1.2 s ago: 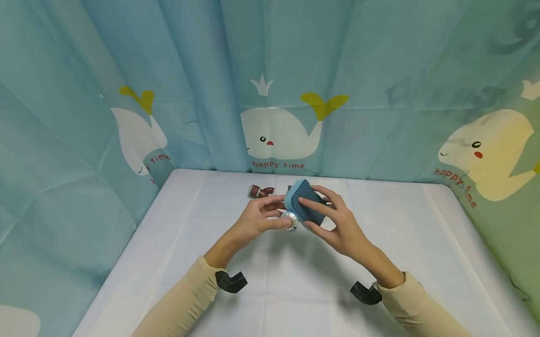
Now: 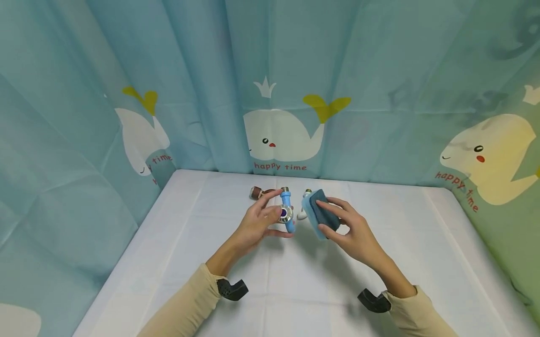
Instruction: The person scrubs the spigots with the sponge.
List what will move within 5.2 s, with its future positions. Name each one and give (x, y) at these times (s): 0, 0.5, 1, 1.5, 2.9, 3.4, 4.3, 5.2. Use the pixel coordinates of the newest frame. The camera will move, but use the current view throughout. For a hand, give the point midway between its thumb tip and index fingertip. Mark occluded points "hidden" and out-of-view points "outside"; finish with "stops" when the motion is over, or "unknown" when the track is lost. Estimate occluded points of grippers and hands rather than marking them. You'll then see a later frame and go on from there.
blue sponge: (320, 213) (321, 213) (323, 206) (315, 196) (316, 197) (314, 201) hidden (345, 207)
blue spigot: (287, 211) (289, 213) (290, 210) (291, 211) (292, 211) (292, 212) (284, 208) (295, 222)
left hand: (284, 199) (289, 211) (290, 219) (290, 221) (294, 219) (293, 219) (282, 204) (292, 212)
right hand: (319, 216) (321, 216) (323, 210) (309, 210) (308, 209) (313, 212) unknown

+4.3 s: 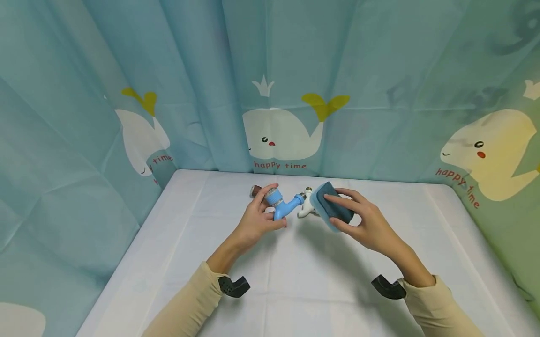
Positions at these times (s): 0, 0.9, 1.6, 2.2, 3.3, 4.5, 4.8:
blue sponge: hidden (344, 204) (344, 205) (331, 206) (325, 193) (307, 204) (315, 198)
blue spigot: (284, 206) (295, 221) (296, 221) (289, 219) (286, 210) (288, 223) (287, 214)
left hand: (282, 203) (292, 210) (294, 219) (292, 214) (286, 205) (295, 217) (294, 211)

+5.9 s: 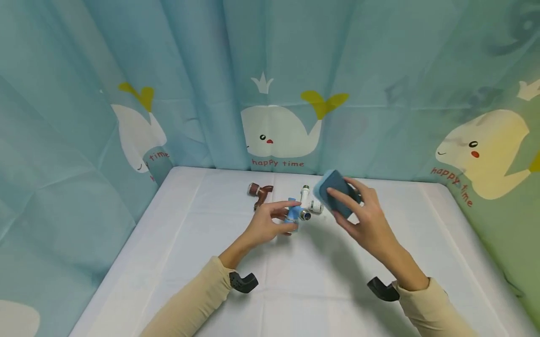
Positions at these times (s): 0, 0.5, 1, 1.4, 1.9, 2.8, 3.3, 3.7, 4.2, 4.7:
blue sponge: (336, 194) (405, 202) (407, 209) (397, 214) (346, 200) (308, 195) (312, 193) (316, 196) (312, 189) (308, 188)
blue spigot: (294, 212) (378, 205) (365, 198) stops
white spigot: (308, 202) (308, 202) (308, 202) (314, 207) (307, 187) (299, 177) (296, 172) (294, 176) (294, 185) (292, 192)
left hand: (299, 215) (357, 209) (342, 189) (317, 197) (298, 179) (292, 182) (280, 171) (280, 174) (290, 187) (293, 188)
right hand: (332, 203) (403, 198) (404, 206) (395, 210) (345, 200) (308, 198) (307, 194) (309, 194) (306, 199) (305, 198)

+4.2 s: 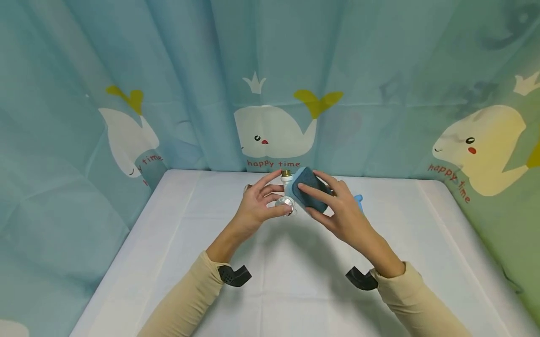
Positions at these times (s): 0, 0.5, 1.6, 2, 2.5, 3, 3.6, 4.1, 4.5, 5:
blue sponge: (308, 191) (304, 190) (316, 191) (321, 186) (308, 198) (305, 199) (316, 197) (324, 202) (326, 205) (328, 207)
white spigot: (287, 192) (287, 199) (292, 214) (293, 206) (282, 186) (279, 183) (273, 189) (273, 201) (278, 208) (278, 208)
left hand: (286, 189) (289, 190) (297, 213) (294, 205) (278, 184) (272, 180) (272, 184) (268, 185) (274, 195) (267, 193)
right hand: (303, 201) (302, 200) (315, 190) (316, 188) (305, 201) (303, 202) (313, 202) (322, 206) (325, 208) (327, 210)

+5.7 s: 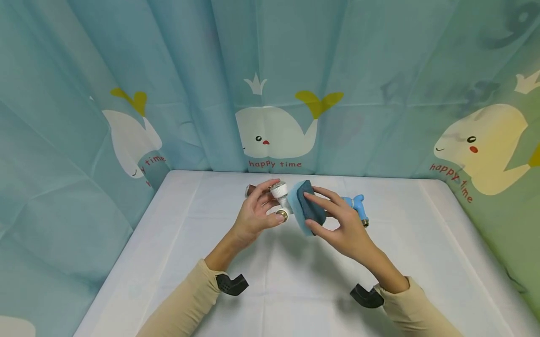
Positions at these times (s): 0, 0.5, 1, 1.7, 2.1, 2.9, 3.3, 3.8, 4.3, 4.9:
blue sponge: (306, 207) (298, 208) (300, 207) (301, 205) (305, 207) (309, 203) (309, 193) (301, 200) (292, 214) (293, 209)
white spigot: (283, 200) (278, 195) (279, 195) (281, 199) (282, 201) (289, 214) (290, 199) (288, 191) (279, 189) (278, 192)
left hand: (282, 198) (276, 195) (277, 195) (281, 203) (280, 205) (286, 220) (285, 209) (283, 201) (273, 196) (270, 199)
right hand: (306, 211) (297, 212) (299, 210) (299, 212) (300, 212) (308, 202) (316, 187) (307, 191) (296, 201) (295, 202)

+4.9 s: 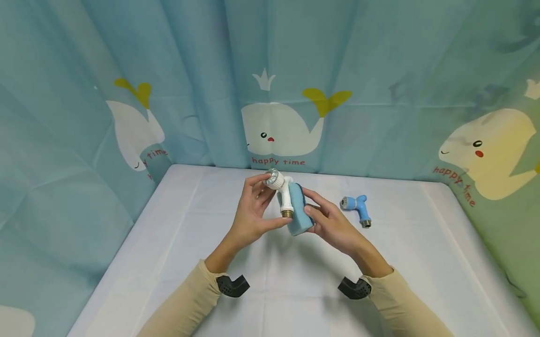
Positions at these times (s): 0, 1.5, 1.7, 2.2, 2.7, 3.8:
blue sponge: (298, 208) (307, 184) (300, 194) (307, 195) (302, 202) (301, 190)
left hand: (276, 197) (282, 194) (279, 193) (285, 196) stops
right hand: (300, 201) (301, 187) (299, 196) (302, 202) (300, 209) (300, 203)

